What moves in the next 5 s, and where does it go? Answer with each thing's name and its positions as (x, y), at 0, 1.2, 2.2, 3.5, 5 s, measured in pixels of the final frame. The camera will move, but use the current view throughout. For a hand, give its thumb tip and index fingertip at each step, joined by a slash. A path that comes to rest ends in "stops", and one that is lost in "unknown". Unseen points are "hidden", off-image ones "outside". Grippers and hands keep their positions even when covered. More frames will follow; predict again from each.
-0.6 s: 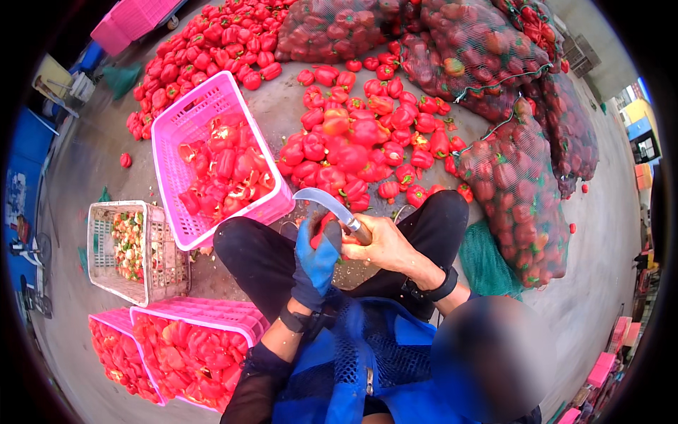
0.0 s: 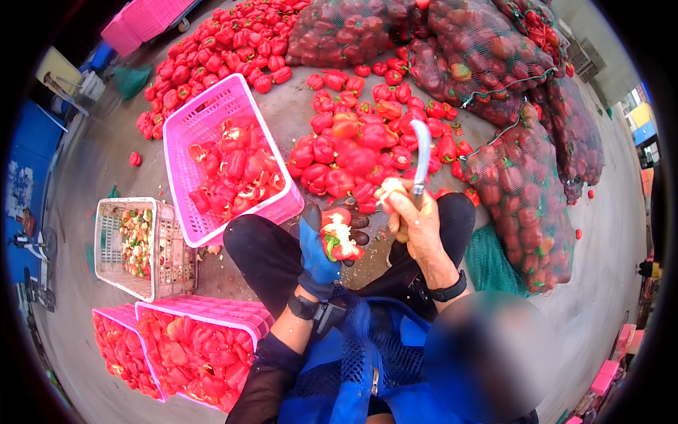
curved knife with wooden handle: (422, 170) (353, 197) (376, 180) (452, 160) (407, 236)
red bell pepper: (339, 235) (336, 234) (357, 228) hidden hidden
left hand: (311, 208)/(352, 208) (321, 209)/(333, 209) (354, 204)/(358, 212) (297, 146)/(277, 138) (351, 175)/(350, 159)
right hand: (391, 192)/(384, 185) (341, 228)/(347, 224) (362, 208)/(362, 206) (437, 170)/(430, 175) (405, 253)/(417, 248)

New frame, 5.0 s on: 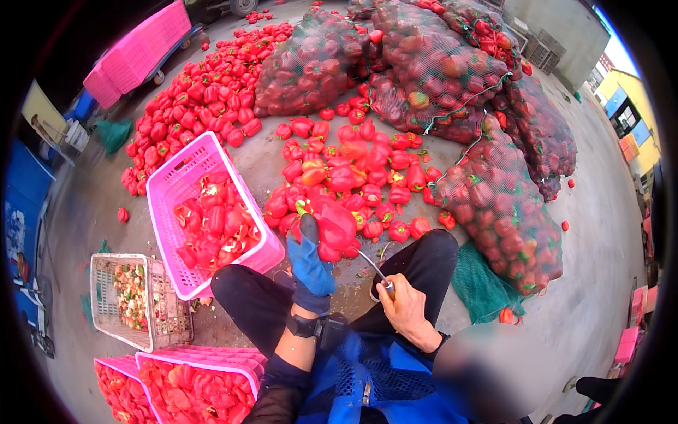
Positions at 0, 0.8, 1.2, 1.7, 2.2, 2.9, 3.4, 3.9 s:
curved knife with wooden handle: (377, 271) (378, 217) (376, 205) (331, 251) (377, 199) (283, 240) (376, 150) (284, 217)
large red bell pepper: (335, 226) (369, 257) (353, 237) (323, 259) (310, 280) (298, 286) (265, 283) (175, 266)
left hand: (312, 225)/(312, 209) (283, 261)/(314, 248) (205, 221)/(167, 213) (314, 253)/(308, 256) (289, 279)/(301, 267) (273, 266)/(296, 254) (241, 270)/(260, 263) (159, 278)/(163, 259)
right hand: (377, 287)/(388, 280) (384, 252)/(363, 253) (361, 236)/(363, 224) (331, 260)/(333, 238) (359, 225)/(362, 212) (286, 266)/(285, 255) (332, 163)/(330, 158) (274, 245)/(274, 235)

